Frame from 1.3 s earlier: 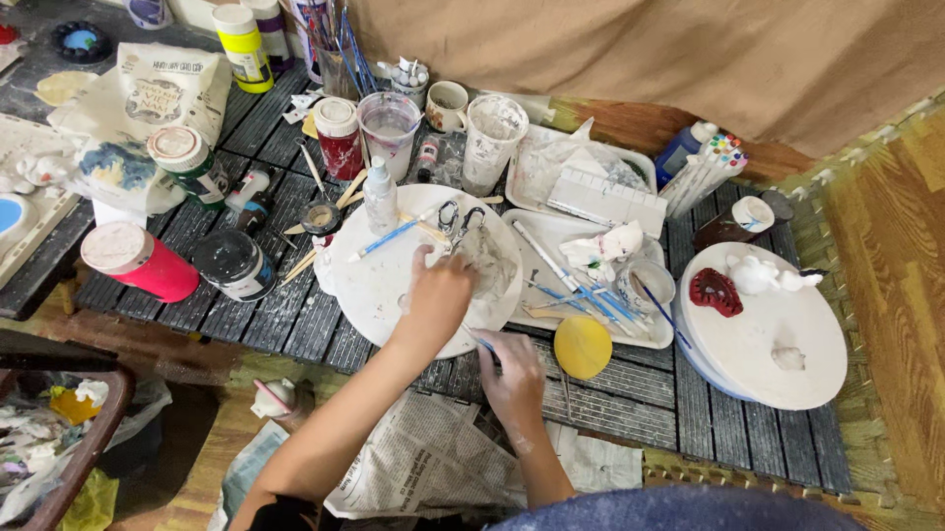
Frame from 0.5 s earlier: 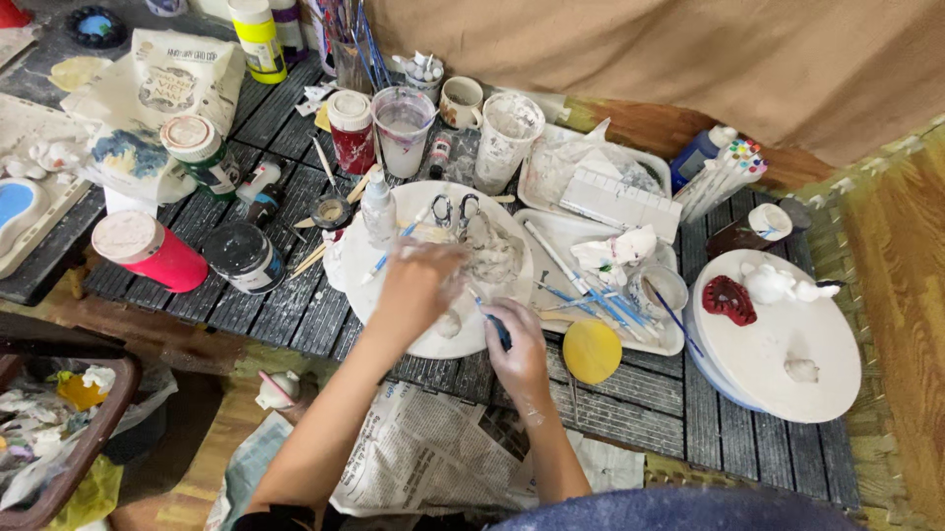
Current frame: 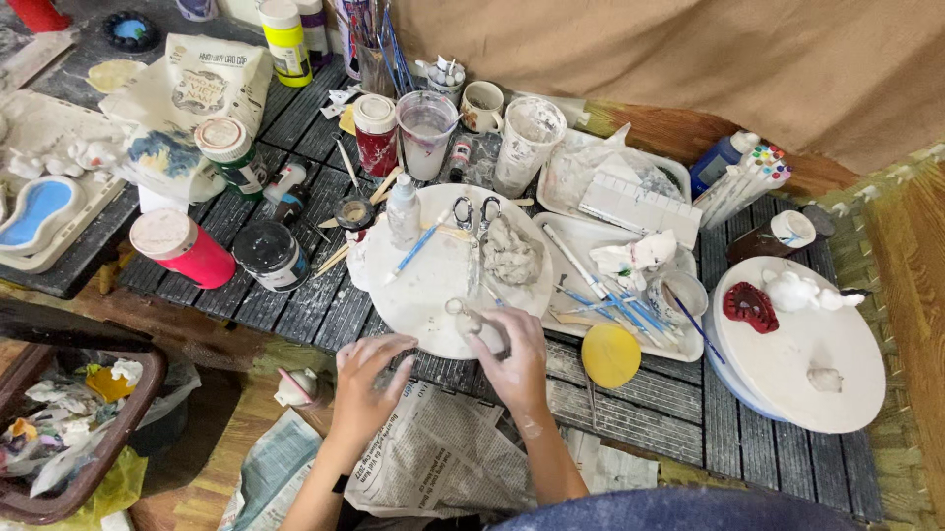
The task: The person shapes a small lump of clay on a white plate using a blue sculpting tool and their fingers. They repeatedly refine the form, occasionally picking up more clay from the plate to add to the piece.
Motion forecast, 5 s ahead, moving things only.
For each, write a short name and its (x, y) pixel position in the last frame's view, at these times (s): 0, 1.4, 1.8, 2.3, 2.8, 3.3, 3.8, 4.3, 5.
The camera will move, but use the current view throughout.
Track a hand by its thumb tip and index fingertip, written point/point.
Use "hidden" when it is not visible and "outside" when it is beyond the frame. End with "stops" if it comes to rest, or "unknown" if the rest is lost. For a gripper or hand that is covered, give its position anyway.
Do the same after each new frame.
left hand: (412, 360)/(411, 343) (450, 334)/(453, 317) (447, 332)/(446, 315) (490, 279)/(490, 263) (520, 269)/(523, 244) (510, 255)/(512, 239) (450, 312)/(465, 286) (476, 336)/(476, 301) (490, 336)/(475, 308)
right hand: (471, 336)/(487, 313) (472, 335)/(481, 318) (477, 336)/(478, 317) (541, 354)/(548, 340) (547, 364)/(550, 349) (529, 362)/(534, 347) (485, 346)/(496, 325) (489, 330)/(497, 310) (496, 327)/(504, 318)

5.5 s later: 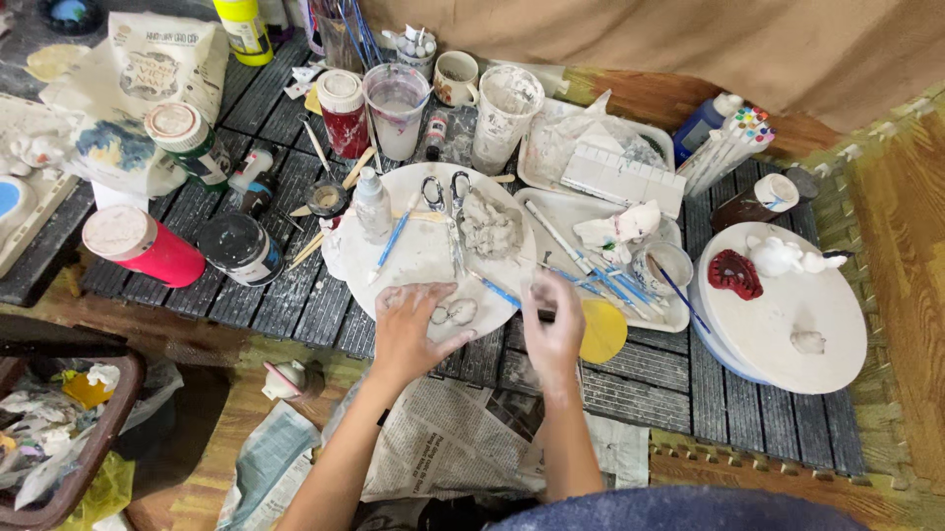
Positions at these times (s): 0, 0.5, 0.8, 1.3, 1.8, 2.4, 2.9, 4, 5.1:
blue sculpting tool with pointed tip: (498, 291) (498, 291) (498, 291) (498, 291) (498, 291) (498, 291) (498, 291) (507, 336) (582, 337)
large rough lump of gray clay: (490, 227) (484, 221) (483, 225) (479, 213) hidden hidden (495, 259) (503, 246) (507, 248)
left hand: (470, 334)/(451, 287) (470, 328)/(448, 279) (474, 324)/(451, 279) (469, 324)/(450, 278) (463, 329)/(440, 278) (460, 337)/(431, 273) (443, 336)/(412, 269) (455, 314)/(454, 298) (496, 251)/(508, 222)
right hand: (526, 292)/(537, 276) (476, 225)/(499, 215) (477, 225)/(500, 232) (459, 224)/(475, 196) (462, 209)/(482, 216) (457, 214)/(476, 195) (459, 228)/(477, 223) (497, 330)/(507, 318) (573, 338)/(575, 330)

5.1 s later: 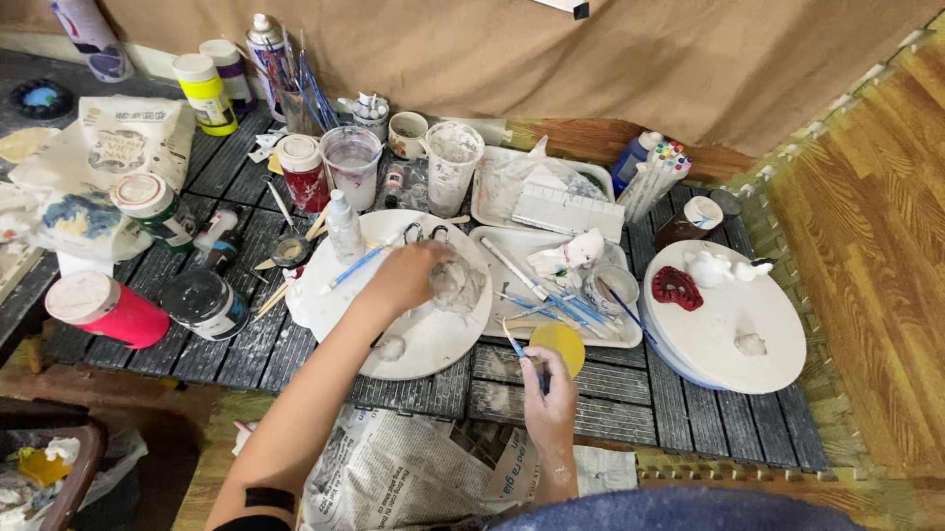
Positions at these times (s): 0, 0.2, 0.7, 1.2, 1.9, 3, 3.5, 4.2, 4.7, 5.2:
blue sculpting tool with pointed tip: (521, 354) (521, 355) (504, 363) (455, 372) (418, 381) (423, 378) (449, 377) (457, 395) (501, 386) (499, 383)
small gray clay figure: (390, 348) (390, 348) (390, 348) (390, 348) (358, 353) (363, 350) (364, 349) (359, 362) (362, 350) (362, 350)
left hand: (446, 286)/(455, 260) (442, 278)/(453, 262) (444, 291)/(448, 259) (341, 348)/(353, 330) (399, 363)/(393, 337) (408, 364)/(398, 337) (411, 363)/(400, 336) (423, 380)/(419, 373) (445, 281)/(445, 250) (441, 285)/(443, 263)
right hand: (524, 362)/(526, 355) (527, 363)/(528, 357) (517, 366)/(511, 358) (457, 375)/(454, 364) (429, 386)/(434, 374) (433, 382)/(439, 370) (458, 381)/(462, 370) (457, 397)/(463, 389) (497, 386)/(503, 376) (496, 385)/(500, 376)

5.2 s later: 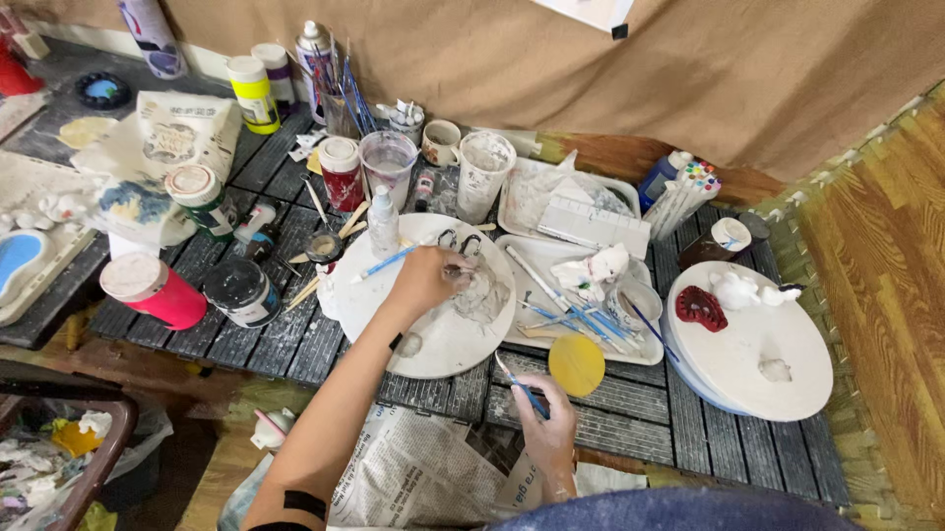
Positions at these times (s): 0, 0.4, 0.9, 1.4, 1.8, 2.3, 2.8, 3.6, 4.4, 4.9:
blue sculpting tool with pointed tip: (523, 388) (532, 369) (522, 389) (537, 394) (538, 393) (551, 391) (515, 358) (515, 353) (519, 381) (480, 369)
small gray clay figure: (408, 344) (408, 344) (408, 344) (408, 344) (408, 344) (408, 344) (433, 329) (438, 324) (409, 342) (411, 334)
large rough lump of gray clay: (480, 294) (474, 285) (474, 285) (475, 278) (470, 259) (458, 264) stops
left hand: (466, 286)/(470, 265) (391, 307)/(398, 290) (408, 332)/(407, 312) (465, 270)/(465, 244) (461, 253)/(451, 228) (440, 295)/(432, 261) (458, 363)/(451, 326) (455, 358)/(451, 335) (442, 365)/(441, 336) (444, 360)/(438, 339)
right hand: (516, 390)/(520, 381) (536, 386)/(536, 367) (532, 394)/(518, 367) (545, 388)/(531, 370) (546, 390)/(532, 373) (553, 394)/(538, 383) (498, 352)/(496, 351) (497, 346)/(492, 345) (496, 357)/(487, 350) (453, 350)/(462, 344)

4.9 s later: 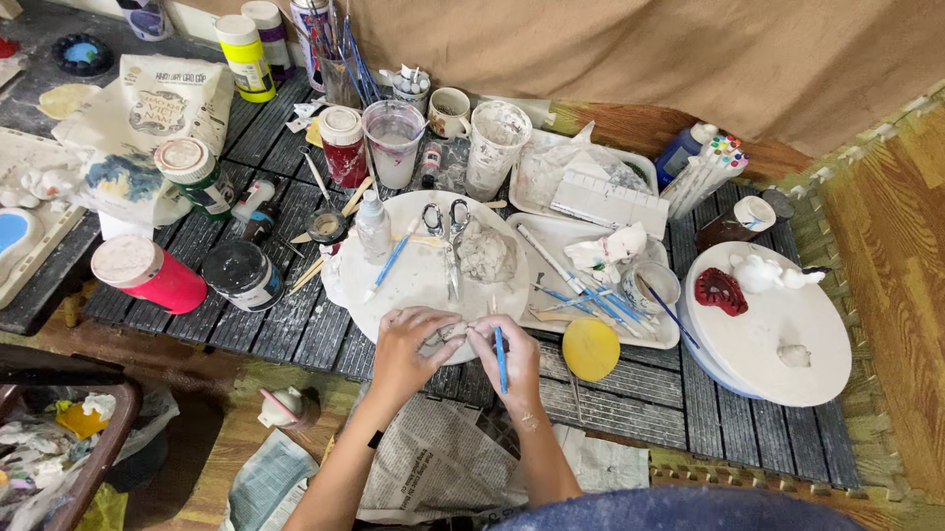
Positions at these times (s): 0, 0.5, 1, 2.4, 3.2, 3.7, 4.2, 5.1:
blue sculpting tool with pointed tip: (499, 351) (509, 339) (534, 260) (559, 369) (550, 385) (552, 390) (552, 398) (556, 407)
small gray clay figure: (450, 332) (450, 335) (461, 343) (497, 376) (494, 389) (497, 388) (501, 391) (499, 376)
left hand: (462, 343)/(456, 320) (461, 343)/(456, 320) (463, 351)/(455, 314) (477, 378)/(495, 359) (477, 403)/(490, 392) (479, 413)/(483, 383) (484, 422)/(484, 390) (492, 413)/(489, 368)
right hand: (471, 332)/(480, 325) (479, 330)/(489, 321) (503, 259)/(528, 242) (548, 360)/(538, 357) (509, 392)/(520, 373) (510, 394)/(523, 377) (511, 395)/(523, 385) (514, 391)/(535, 378)

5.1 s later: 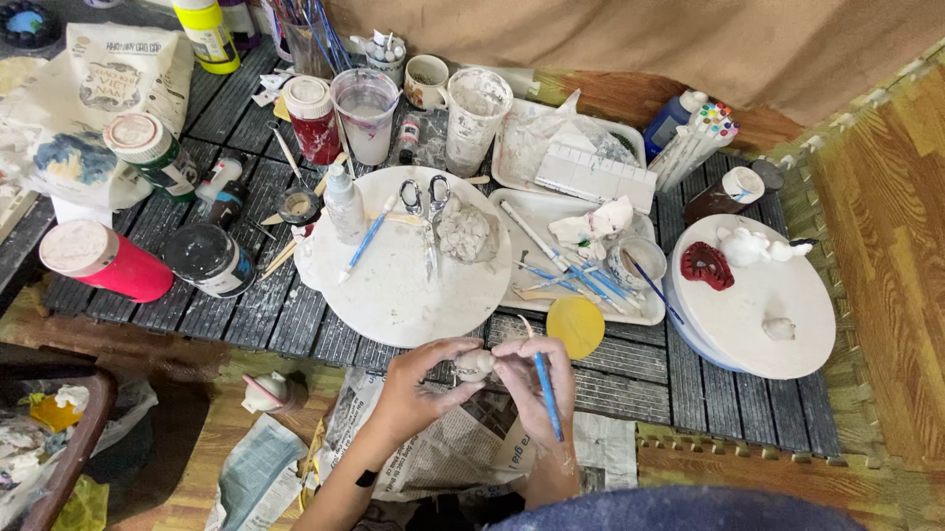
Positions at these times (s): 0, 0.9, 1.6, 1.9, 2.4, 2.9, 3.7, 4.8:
left hand: (478, 390)/(474, 345) (475, 382)/(472, 341) (474, 380)/(468, 346) (471, 375)/(466, 341) (469, 372)/(462, 341) (472, 375)/(463, 339) stops

